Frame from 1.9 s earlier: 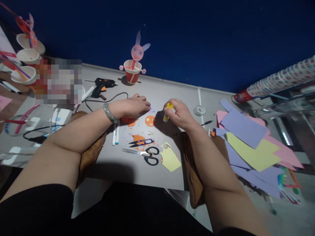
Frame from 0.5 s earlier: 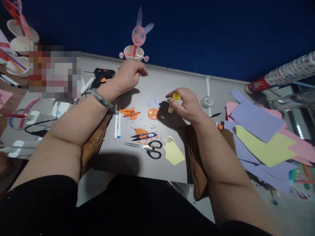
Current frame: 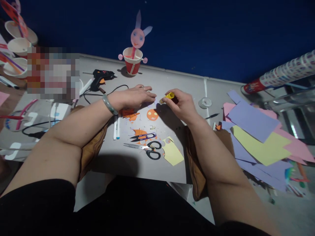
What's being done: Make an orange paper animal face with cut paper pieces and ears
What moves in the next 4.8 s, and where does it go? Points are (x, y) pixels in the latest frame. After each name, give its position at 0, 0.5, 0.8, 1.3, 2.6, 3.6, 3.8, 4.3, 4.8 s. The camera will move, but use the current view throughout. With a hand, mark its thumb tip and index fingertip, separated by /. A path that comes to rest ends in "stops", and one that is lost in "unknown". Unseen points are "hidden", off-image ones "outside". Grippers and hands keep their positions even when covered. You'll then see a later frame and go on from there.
right hand: (164, 98)/(164, 96) (166, 99)/(165, 95) (167, 99)/(165, 97) (165, 99)/(164, 98) (161, 103)/(161, 103) (164, 100)/(165, 100) (161, 102)/(161, 102) (164, 100)/(164, 100) (160, 102)/(160, 101)

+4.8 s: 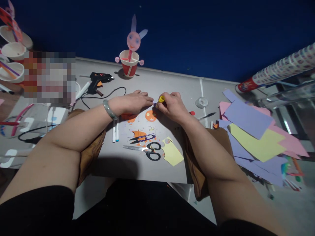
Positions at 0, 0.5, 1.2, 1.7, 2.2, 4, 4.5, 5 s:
yellow glue stick: (160, 100) (163, 99) (162, 98) (164, 97) (156, 101) (153, 101) (173, 85) hidden
left hand: (143, 106)/(149, 109) (142, 106)/(150, 110) (142, 106)/(149, 109) (143, 106)/(151, 109) (136, 108)/(139, 112) (138, 108)/(140, 111) unknown
right hand: (158, 103)/(158, 102) (160, 102)/(160, 100) (159, 101)/(160, 100) (160, 99)/(162, 99) (153, 103)/(154, 101) (151, 104)/(153, 103) (170, 87)/(172, 84) unknown

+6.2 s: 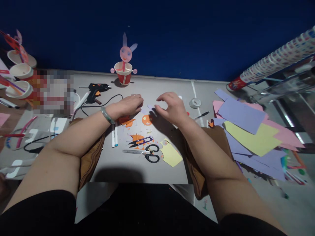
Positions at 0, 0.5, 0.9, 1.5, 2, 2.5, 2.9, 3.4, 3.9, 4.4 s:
orange paper face: (147, 120) (147, 120) (147, 120) (147, 120) (147, 120) (147, 120) (147, 119) (151, 112) (155, 109) (154, 111)
purple paper ear: (143, 110) (143, 110) (143, 110) (145, 111) (149, 109) (155, 99) (154, 105) (158, 97) (158, 95) (156, 98)
left hand: (140, 108)/(140, 107) (140, 105)/(140, 105) (140, 106)/(139, 107) (143, 108)/(144, 108) (146, 104)/(148, 104) (143, 118)/(144, 114) (144, 118)/(146, 116) (150, 114)/(148, 110) (155, 108)/(153, 107) (154, 108)/(150, 106)
right hand: (158, 104)/(157, 102) (151, 110)/(150, 111) (151, 110)/(150, 111) (146, 110)/(148, 113) (150, 109)/(152, 110) (155, 99)/(159, 102) (152, 108)/(156, 107) (158, 98)/(162, 99) (158, 96)/(162, 98) (156, 99)/(159, 101)

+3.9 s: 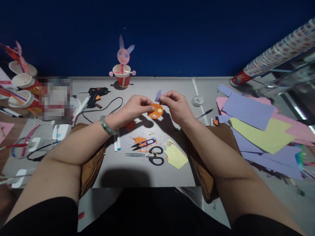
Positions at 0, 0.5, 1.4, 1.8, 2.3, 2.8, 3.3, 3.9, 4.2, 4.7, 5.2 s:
orange paper face: (156, 111) (155, 112) (155, 113) (155, 112) (154, 112) (147, 97) (150, 101) (149, 98) (151, 102) (154, 108) (155, 109)
purple paper ear: (158, 96) (156, 99) (154, 99) (154, 100) (153, 100) (146, 88) (149, 92) (144, 85) (147, 89) (151, 95) (152, 96)
purple paper ear: (150, 109) (150, 109) (150, 109) (150, 109) (150, 109) (150, 109) (150, 109) (156, 103) (159, 98) (163, 100) (162, 100)
left hand: (155, 109)/(153, 108) (154, 109)/(151, 108) (154, 109)/(150, 108) (155, 110)/(151, 108) (155, 107)/(150, 108) (146, 95)/(143, 98) (148, 99)/(146, 101) (147, 96)/(142, 96) (150, 98)/(145, 99) (153, 104)/(148, 104) (154, 106)/(149, 105)
right hand: (158, 97)/(162, 99) (156, 100)/(160, 102) (155, 102)/(159, 103) (153, 105)/(159, 102) (153, 105)/(158, 99) (153, 106)/(153, 105) (150, 107)/(150, 107) (155, 102)/(156, 103) (155, 99)/(159, 96) (159, 93)/(164, 96) (159, 92)/(164, 97)

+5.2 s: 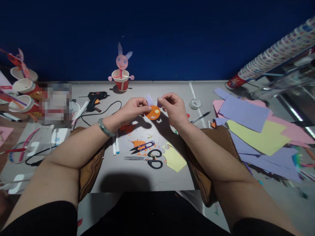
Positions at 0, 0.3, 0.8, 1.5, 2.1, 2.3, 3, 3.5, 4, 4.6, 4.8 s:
right hand: (156, 96)/(162, 100) (157, 96)/(163, 100) (158, 96)/(163, 101) (160, 94)/(164, 101) (157, 97)/(162, 103) (157, 97)/(161, 102) (151, 104)/(158, 104) (159, 94)/(157, 104) (150, 102)/(155, 109) (156, 98)/(156, 104) (160, 93)/(155, 103)

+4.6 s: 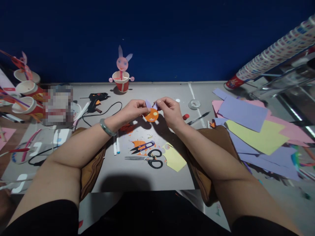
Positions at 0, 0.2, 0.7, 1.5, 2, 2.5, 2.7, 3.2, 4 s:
right hand: (156, 98)/(156, 105) (160, 94)/(155, 104) (149, 106)/(154, 110) (149, 106)/(153, 111) (149, 105)/(155, 110) (149, 107)/(154, 111) (148, 107)/(154, 112) (149, 104)/(154, 109) (147, 108)/(153, 111)

